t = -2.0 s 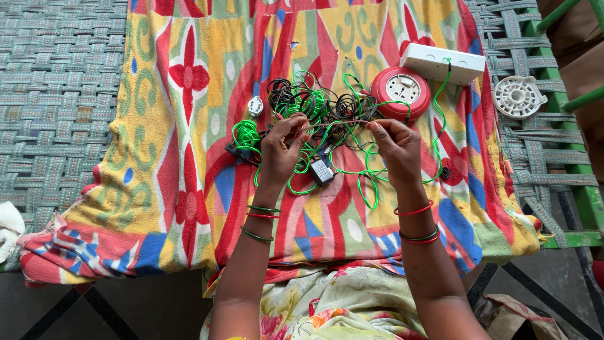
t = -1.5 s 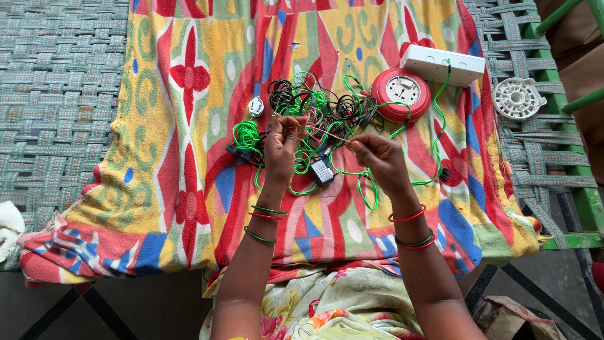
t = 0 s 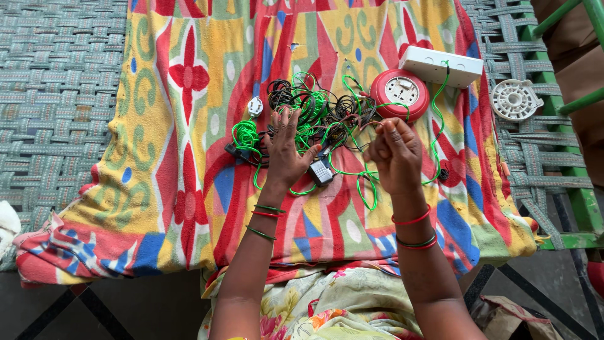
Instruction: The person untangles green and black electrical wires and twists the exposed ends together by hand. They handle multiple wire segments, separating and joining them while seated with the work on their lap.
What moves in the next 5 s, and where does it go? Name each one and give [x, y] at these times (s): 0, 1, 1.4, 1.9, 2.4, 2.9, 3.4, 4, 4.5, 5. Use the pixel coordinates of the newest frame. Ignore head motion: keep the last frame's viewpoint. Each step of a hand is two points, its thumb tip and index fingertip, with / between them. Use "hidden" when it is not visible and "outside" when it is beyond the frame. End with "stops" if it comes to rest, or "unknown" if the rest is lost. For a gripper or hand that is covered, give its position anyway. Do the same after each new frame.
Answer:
thin reddish copper-coloured wire: [368, 124] [341, 140] [318, 132] [329, 138] [339, 142] [337, 144] [331, 142] [329, 144] [336, 147] [333, 148]
left hand: [322, 147]/[297, 110] [338, 145]/[339, 130] [279, 118]/[281, 118] [309, 134]/[315, 121] [329, 147]/[334, 142] [336, 148]/[336, 142] [329, 146]/[329, 144] [324, 144]/[327, 143] [330, 147]/[333, 145] [331, 149]/[331, 145]
right hand: [391, 125]/[382, 134] [353, 140]/[342, 138] [358, 148]/[354, 145] [355, 146]/[350, 138] [347, 146]/[344, 143] [345, 141]/[342, 141] [338, 147]/[336, 139] [334, 149]/[335, 142] [341, 149]/[339, 147] [339, 151]/[338, 148]

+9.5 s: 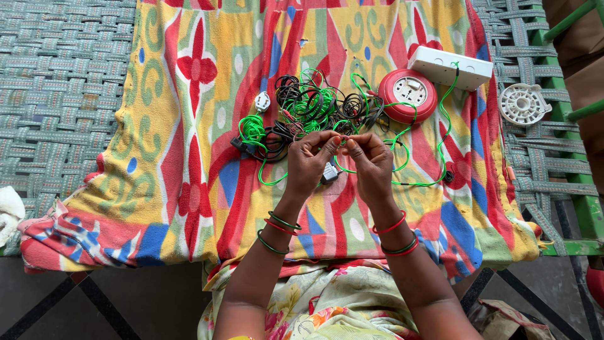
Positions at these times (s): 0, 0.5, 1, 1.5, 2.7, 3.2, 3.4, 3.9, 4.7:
thin reddish copper-coloured wire: [343, 140] [345, 141] [339, 141] [349, 139] [354, 137] [353, 134] [351, 135] [346, 135] [352, 137]
left hand: [337, 140]/[340, 136] [339, 142]/[342, 138] [335, 140]/[335, 138] [341, 145]/[344, 139] [344, 145]/[347, 140] [346, 141]/[350, 132] [347, 143]/[349, 135] [341, 139]/[343, 134] [349, 143]/[350, 138]
right hand: [351, 142]/[349, 141] [349, 139]/[352, 138] [347, 145]/[344, 141] [354, 137]/[357, 137] [363, 132]/[365, 133] [365, 134]/[366, 132] [364, 136]/[363, 136] [357, 137]/[357, 134] [362, 133]/[359, 134]

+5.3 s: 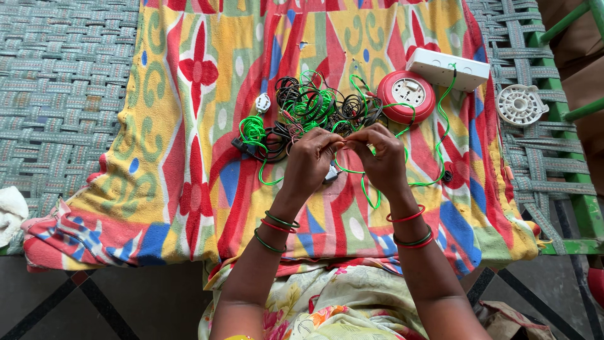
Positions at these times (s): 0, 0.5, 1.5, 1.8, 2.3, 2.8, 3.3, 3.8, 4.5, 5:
thin reddish copper-coloured wire: [344, 142] [349, 140] [352, 138] [345, 139] [351, 138] [334, 138] [341, 136] [332, 141] [344, 140] [346, 138]
left hand: [341, 143]/[341, 138] [345, 141]/[345, 139] [349, 142]/[351, 135] [345, 146]/[345, 139] [349, 144]/[347, 134] [330, 140]/[329, 134] [336, 137]/[339, 134] [329, 139]/[328, 137] [339, 135]/[343, 138] [338, 137]/[339, 135]
right hand: [349, 143]/[350, 139] [361, 138]/[360, 139] [366, 136]/[364, 137] [350, 146]/[348, 137] [359, 134]/[359, 133] [339, 140]/[339, 136] [351, 135]/[349, 136] [338, 149]/[335, 137] [351, 138]/[352, 140] [351, 136]/[351, 136]

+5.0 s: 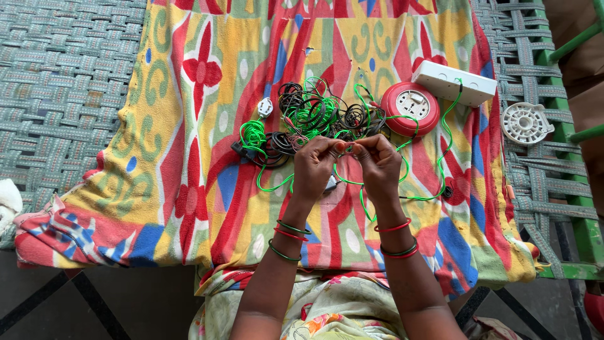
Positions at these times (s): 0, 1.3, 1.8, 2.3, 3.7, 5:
thin reddish copper-coloured wire: [349, 146] [355, 143] [346, 139] [343, 137] [336, 149] [347, 146]
right hand: [354, 145]/[355, 144] [367, 141]/[363, 141] [350, 145]/[352, 137] [350, 138]/[347, 135] [343, 151]/[340, 144] [354, 149]/[353, 141]

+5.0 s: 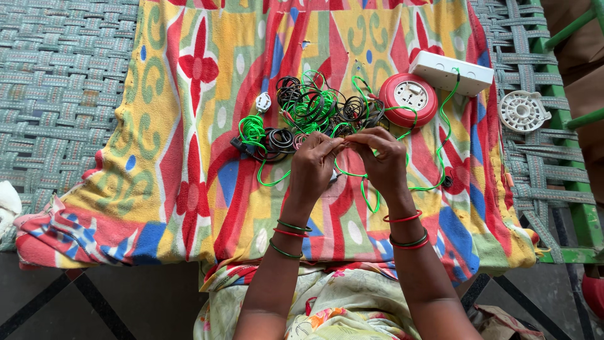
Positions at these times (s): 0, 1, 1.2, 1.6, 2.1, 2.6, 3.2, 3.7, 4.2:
thin reddish copper-coloured wire: [344, 141] [353, 140] [354, 141] [354, 139] [352, 141] [349, 138] [359, 139] [347, 142] [357, 138]
left hand: [342, 147]/[341, 137] [343, 142]/[346, 130] [344, 141]/[346, 131] [349, 142]/[348, 133] [349, 146]/[348, 139] [345, 141]/[347, 129] [353, 145]/[353, 133] [346, 148]/[349, 136] [354, 144]/[352, 132]
right hand: [352, 144]/[350, 135] [360, 140]/[362, 138] [361, 139]/[364, 137] [362, 141]/[362, 137] [361, 140]/[360, 134] [358, 140]/[355, 133] [365, 141]/[366, 134] [353, 148]/[356, 139] [369, 139]/[366, 135]

